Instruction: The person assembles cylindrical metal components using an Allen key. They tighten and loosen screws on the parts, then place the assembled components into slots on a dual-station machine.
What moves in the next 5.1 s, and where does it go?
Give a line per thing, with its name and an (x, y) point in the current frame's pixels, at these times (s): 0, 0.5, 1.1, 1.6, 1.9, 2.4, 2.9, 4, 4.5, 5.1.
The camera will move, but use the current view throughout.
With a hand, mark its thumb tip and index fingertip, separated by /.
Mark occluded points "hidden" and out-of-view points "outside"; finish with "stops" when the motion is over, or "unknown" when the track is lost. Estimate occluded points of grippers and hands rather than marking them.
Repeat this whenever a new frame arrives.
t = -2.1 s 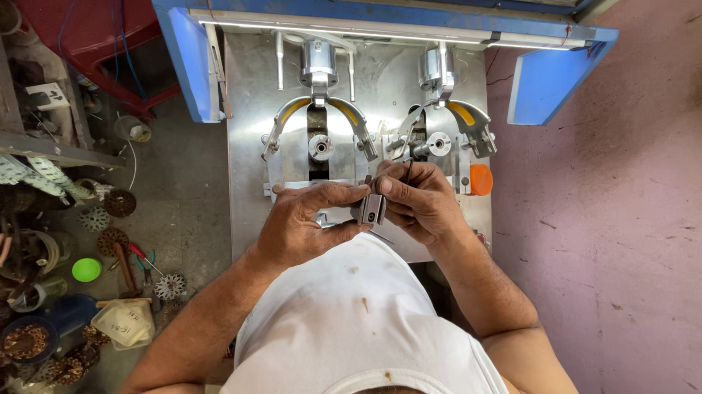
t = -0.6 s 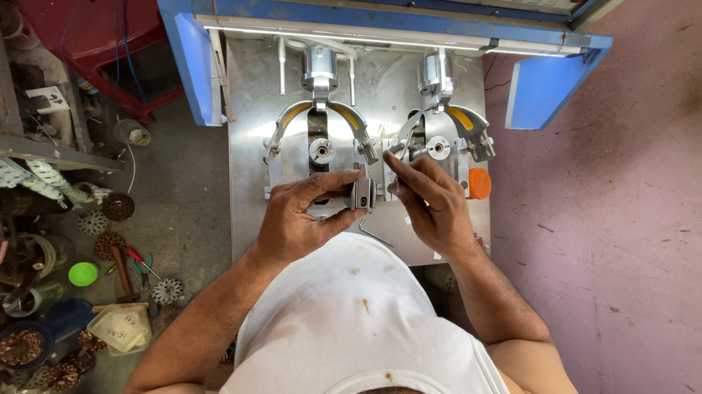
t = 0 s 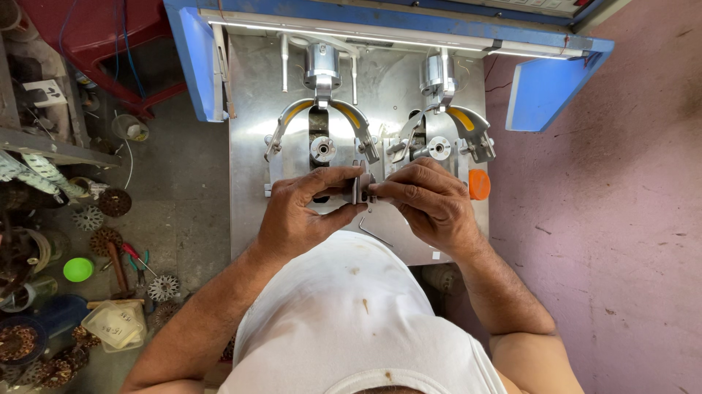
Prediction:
small slotted metal block: (363, 188) (358, 187) (352, 178) (344, 168) (339, 164) (341, 159) (341, 155) (315, 180) (287, 213) (287, 229)
small thin dark Allen key: hidden hidden hidden hidden hidden hidden hidden hidden (374, 212) (390, 218)
left hand: (363, 210)/(361, 170) (360, 208)/(359, 166) (358, 198)/(354, 159) (350, 184)/(338, 148) (350, 185)/(339, 135) (347, 174)/(337, 138) (347, 170)/(333, 136) (316, 187)/(312, 167) (283, 215)/(275, 191) (281, 222)/(285, 218)
right hand: (381, 196)/(375, 186) (379, 195)/(367, 188) (365, 190)/(371, 180) (356, 175)/(357, 169) (348, 178)/(348, 167) (349, 169)/(359, 167) (347, 164)/(358, 164) (373, 199)/(381, 196) (373, 221)/(376, 215) (330, 238)/(344, 230)

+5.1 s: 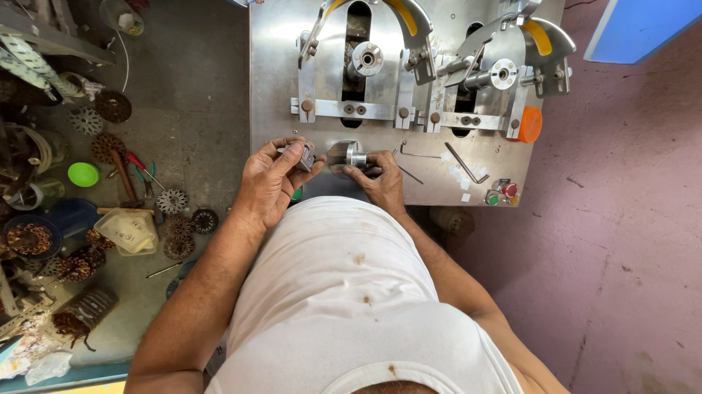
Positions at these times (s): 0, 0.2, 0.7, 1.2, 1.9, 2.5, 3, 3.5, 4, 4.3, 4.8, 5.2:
small slotted metal block: (302, 156) (298, 158) (324, 160) (332, 144) (339, 135) (347, 145) (355, 170) (343, 130) hidden hidden hidden hidden
round flanged metal component: (348, 159) (348, 162) (367, 165) (375, 155) (393, 139) (408, 157) (421, 172) (403, 146) (308, 176) (311, 174) (318, 175) (315, 181)
medium silver Allen key: (408, 173) (408, 173) hidden hidden hidden hidden hidden hidden hidden (393, 169) (384, 164) (348, 178)
left hand: (295, 147)/(300, 143) (298, 154)/(302, 145) (323, 158)/(330, 144) (339, 160)/(338, 137) (344, 148)/(344, 124) (360, 167)/(355, 133) (378, 187)/(372, 146) (350, 141)/(350, 119) (292, 113)/(298, 135) (301, 117)/(304, 135) (313, 116)/(321, 130) (308, 115)/(318, 135)
right hand: (347, 170)/(362, 163) (354, 169)/(365, 164) (381, 177)/(389, 163) (380, 171)/(390, 151) (388, 161)/(400, 141) (407, 179)/(415, 146) (417, 190)/(423, 154) (390, 162)/(404, 139) (365, 180)/(361, 160) (400, 175)/(406, 168) (389, 173)/(383, 149) (361, 177)/(343, 154)

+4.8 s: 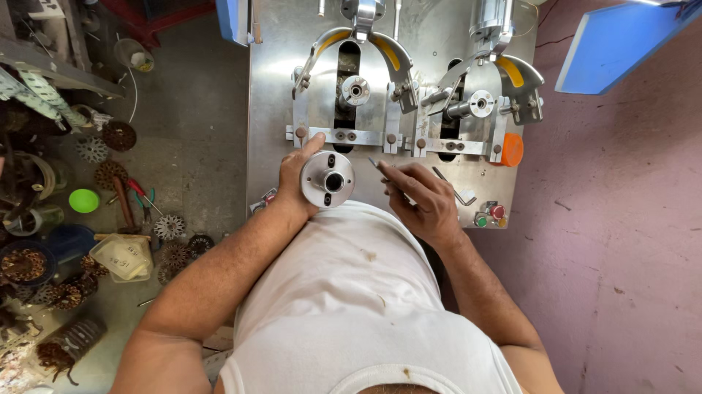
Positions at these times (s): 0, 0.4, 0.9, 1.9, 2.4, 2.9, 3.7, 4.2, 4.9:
small slotted metal block: hidden hidden hidden hidden hidden hidden hidden (362, 162) (376, 129)
round flanged metal component: (327, 180) (330, 182) (329, 190) (327, 176) (330, 172) (328, 172) (336, 170) (383, 160) (402, 126)
medium silver Allen key: (385, 175) (355, 183) (357, 204) (347, 209) (350, 205) (349, 226) (378, 218) (420, 150) (441, 122)
left hand: (320, 134)/(326, 147) (315, 133)/(323, 152) (315, 142)/(322, 163) (302, 129)/(313, 140) (301, 127)/(313, 145) (287, 125)/(305, 142) (294, 139)/(329, 146) (356, 163)/(366, 139) (378, 137)/(381, 113)
right hand: (389, 186)/(384, 163) (363, 187)/(349, 164) (354, 205)/(343, 180) (363, 215)/(348, 204) (359, 215)/(349, 200) (346, 220)/(343, 199) (378, 217)/(381, 188) (403, 165)/(402, 141) (420, 136)/(423, 106)

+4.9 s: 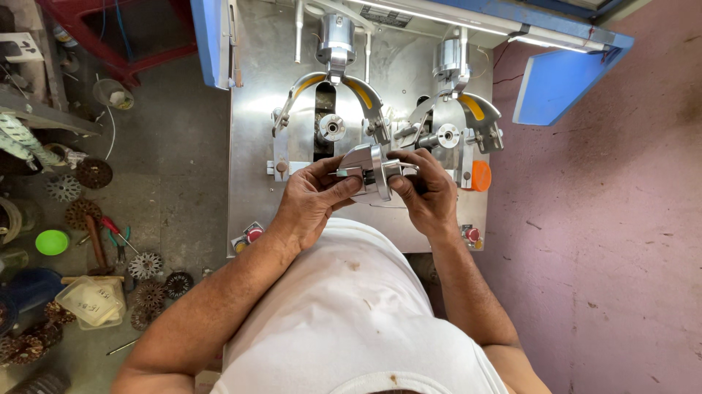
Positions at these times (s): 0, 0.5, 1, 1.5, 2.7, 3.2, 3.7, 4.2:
round flanged metal component: (374, 172) (358, 171) (351, 172) (348, 169) (329, 199) (332, 203) (331, 197) (337, 205)
medium silver Allen key: (408, 167) (390, 172) (378, 200) (371, 198) (355, 186) (353, 186) (352, 188) (357, 184)
left hand: (352, 182)/(355, 159) (330, 163)/(349, 156) (321, 160)/(340, 153) (316, 158)/(333, 152) (309, 149)/(330, 170) (311, 151)/(334, 174) (302, 150)/(327, 171) (318, 153)/(341, 178)
right hand: (390, 181)/(392, 154) (376, 191)/(380, 148) (384, 204)/(383, 189) (371, 206)/(367, 189) (357, 199)/(364, 190) (352, 187)/(357, 182) (355, 201)/(350, 189) (373, 186)/(361, 180)

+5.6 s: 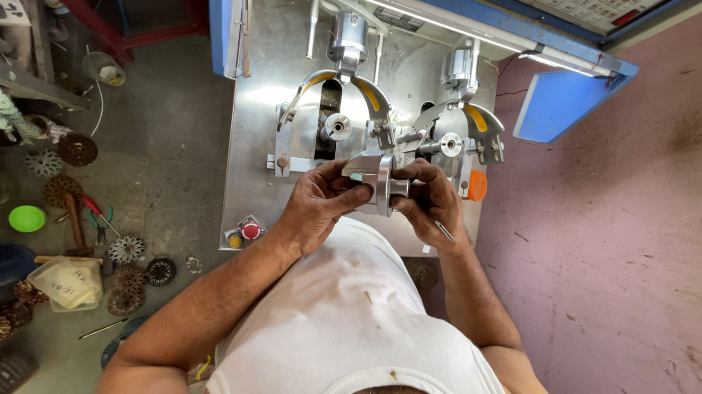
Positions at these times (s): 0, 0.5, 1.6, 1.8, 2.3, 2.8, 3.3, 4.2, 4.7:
round flanged metal component: (377, 185) (358, 199) (354, 201) stops
medium silver Allen key: (439, 225) (412, 204) (418, 213) (424, 215) (425, 211) (419, 203) (419, 214) (423, 210) (429, 210)
left hand: (360, 193)/(366, 166) (335, 200)/(350, 178) (329, 200)/(347, 184) stops
right hand: (395, 205)/(402, 175) (404, 204)/(406, 170) (402, 223)/(419, 208) (394, 223)/(405, 202) (388, 216)/(403, 203) (389, 217)/(398, 200) (385, 215)/(399, 203) (378, 216)/(393, 204) (398, 212)/(400, 197)

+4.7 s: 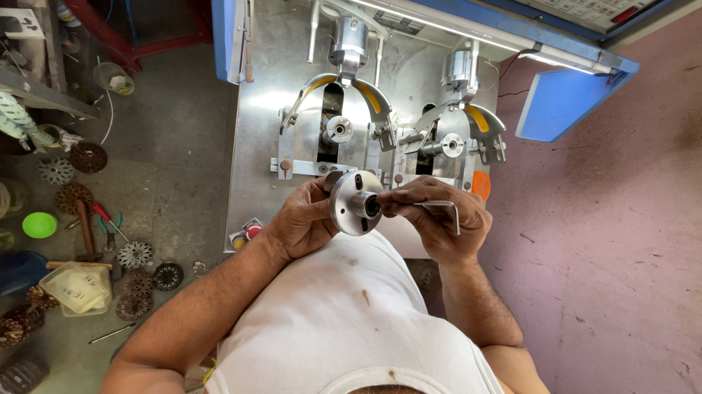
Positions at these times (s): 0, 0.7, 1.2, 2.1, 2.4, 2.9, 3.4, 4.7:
round flanged metal component: (356, 202) (355, 197) (333, 211) (338, 206) (329, 187) (324, 157) (327, 172) (361, 265)
medium silver Allen key: (430, 204) (419, 210) (366, 207) (368, 186) (359, 198) (353, 194) (353, 194) (385, 262)
left hand: (334, 201)/(351, 182) (333, 196)/(349, 181) (318, 159)/(348, 178) (343, 169)/(348, 173) (323, 150)/(333, 158) (307, 122)/(317, 126) (311, 135)/(322, 145) (366, 297)/(372, 248)
right hand: (399, 207)/(401, 192) (379, 210)/(396, 200) (382, 203)/(372, 192) (375, 194)/(350, 187) (355, 209)/(353, 168) (346, 180)/(343, 147) (343, 194)/(345, 157) (363, 275)/(365, 249)

